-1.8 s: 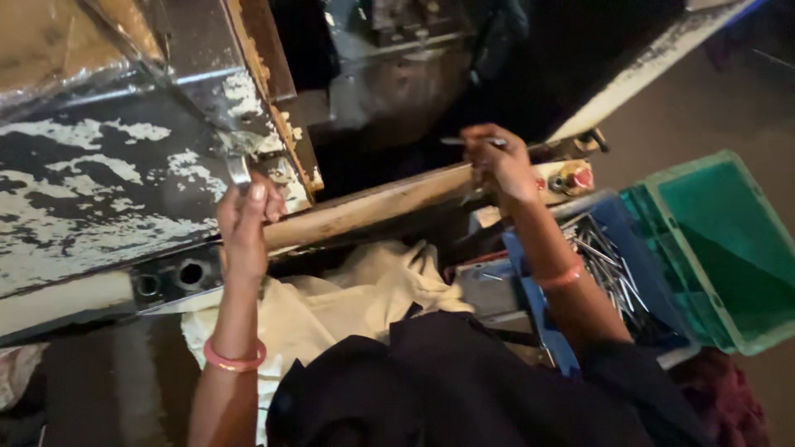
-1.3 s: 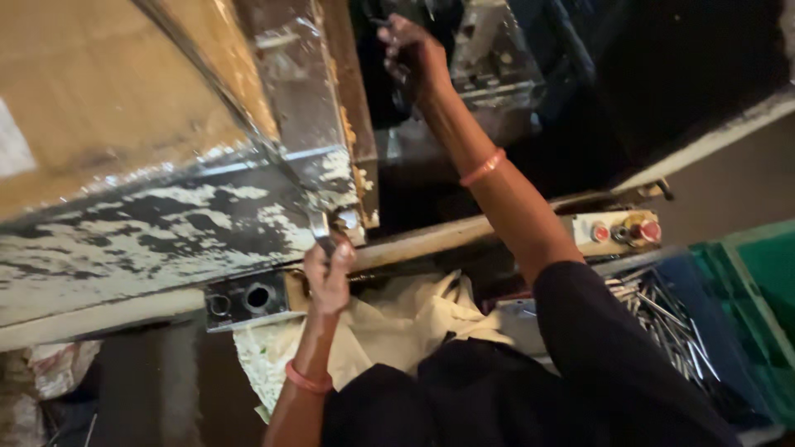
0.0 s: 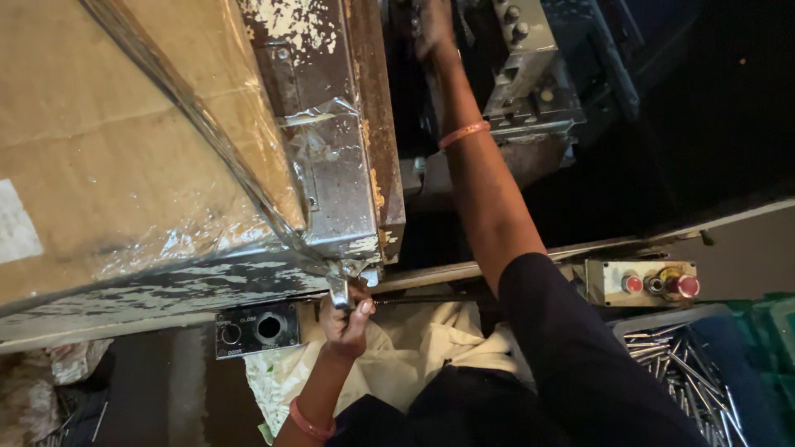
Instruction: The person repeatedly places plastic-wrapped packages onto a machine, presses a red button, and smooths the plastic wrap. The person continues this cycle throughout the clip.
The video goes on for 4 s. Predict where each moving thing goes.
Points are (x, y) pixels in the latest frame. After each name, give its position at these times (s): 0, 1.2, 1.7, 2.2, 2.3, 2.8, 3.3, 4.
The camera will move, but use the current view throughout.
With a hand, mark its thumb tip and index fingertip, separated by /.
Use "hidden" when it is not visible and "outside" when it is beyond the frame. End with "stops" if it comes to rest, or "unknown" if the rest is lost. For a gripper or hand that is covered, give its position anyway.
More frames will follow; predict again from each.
sliding machine door with peeling paint and plastic-covered cardboard: (161, 174) (190, 232) (190, 232) (190, 232) (190, 232) (190, 232) (190, 232) (326, 209)
left hand: (367, 301)/(369, 304) (251, 319)/(235, 327) (237, 337)/(237, 347) (227, 334)/(237, 345) (230, 335)/(237, 353) (247, 328)/(235, 337) (341, 298)/(320, 268) (365, 265)/(308, 234)

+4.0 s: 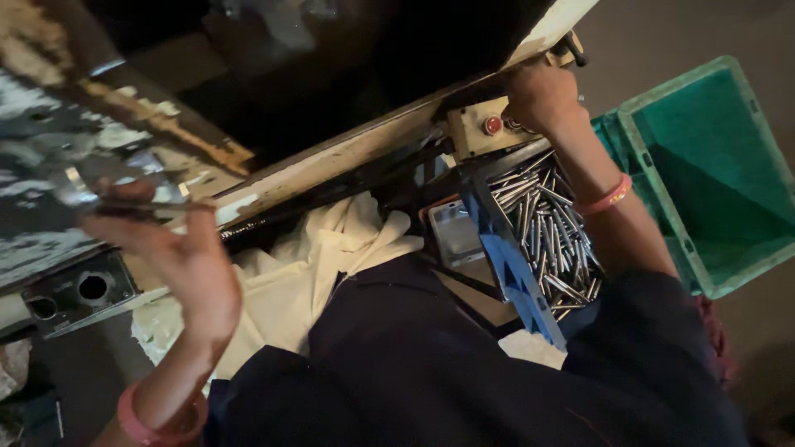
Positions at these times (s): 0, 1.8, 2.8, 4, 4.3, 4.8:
sliding machine door with peeling paint and plastic-covered cardboard: (62, 161) (261, 36) stops
left hand: (210, 212)/(85, 203) outside outside outside outside unknown
right hand: (507, 112)/(510, 91) outside outside outside outside outside

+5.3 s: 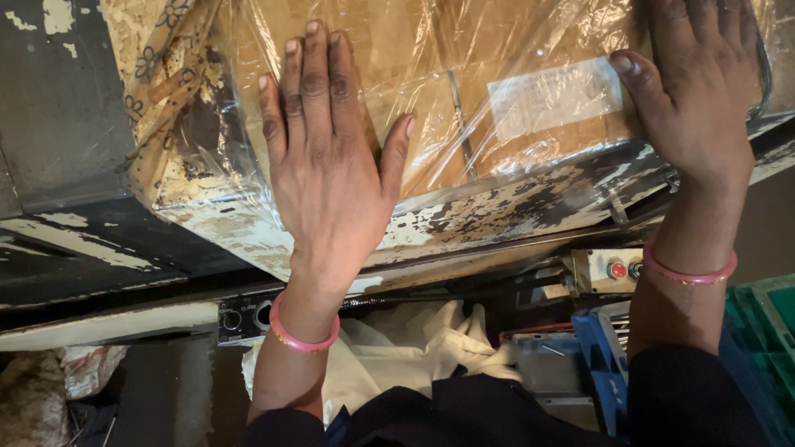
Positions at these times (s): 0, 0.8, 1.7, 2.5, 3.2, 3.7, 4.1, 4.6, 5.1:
sliding machine door with peeling paint and plastic-covered cardboard: (445, 144) (445, 144) (445, 144) (445, 144) (445, 144) (445, 144) (441, 167) (444, 171) (356, 176)
thin steel rod: hidden hidden hidden hidden hidden hidden hidden (691, 318) (655, 276)

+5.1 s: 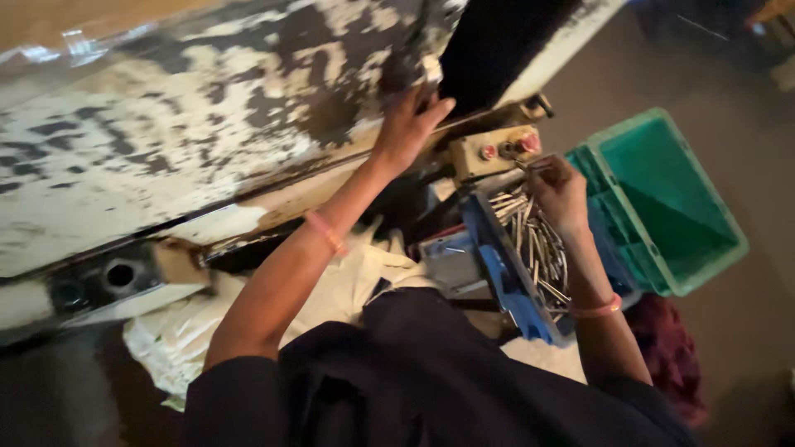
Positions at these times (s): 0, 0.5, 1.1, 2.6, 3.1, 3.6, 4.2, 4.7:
sliding machine door with peeling paint and plastic-covered cardboard: (199, 106) (6, 107) outside outside outside stops
thin steel rod: (529, 168) (392, 84) hidden hidden hidden hidden hidden hidden
left hand: (447, 104)/(425, 117) (224, 181)/(230, 193) (248, 211)/(250, 221) (258, 218)/(256, 219) (161, 245)/(153, 242) (120, 309)/(118, 332) (113, 322)/(135, 329) (122, 307)/(102, 319)
right hand: (530, 175)/(530, 169) (390, 83)/(382, 79) outside outside unknown

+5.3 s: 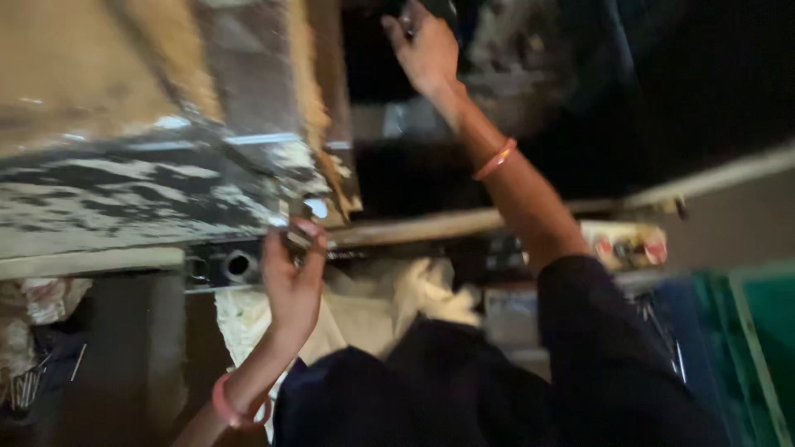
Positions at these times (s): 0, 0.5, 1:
sliding machine door with peeling paint and plastic-covered cardboard: (137, 130) (276, 155) (387, 158)
left hand: (323, 235)/(309, 221) (295, 212)/(232, 180) (435, 231)/(396, 195)
right hand: (390, 24)/(406, 24) (586, 222)/(591, 213) (582, 235)/(601, 221)

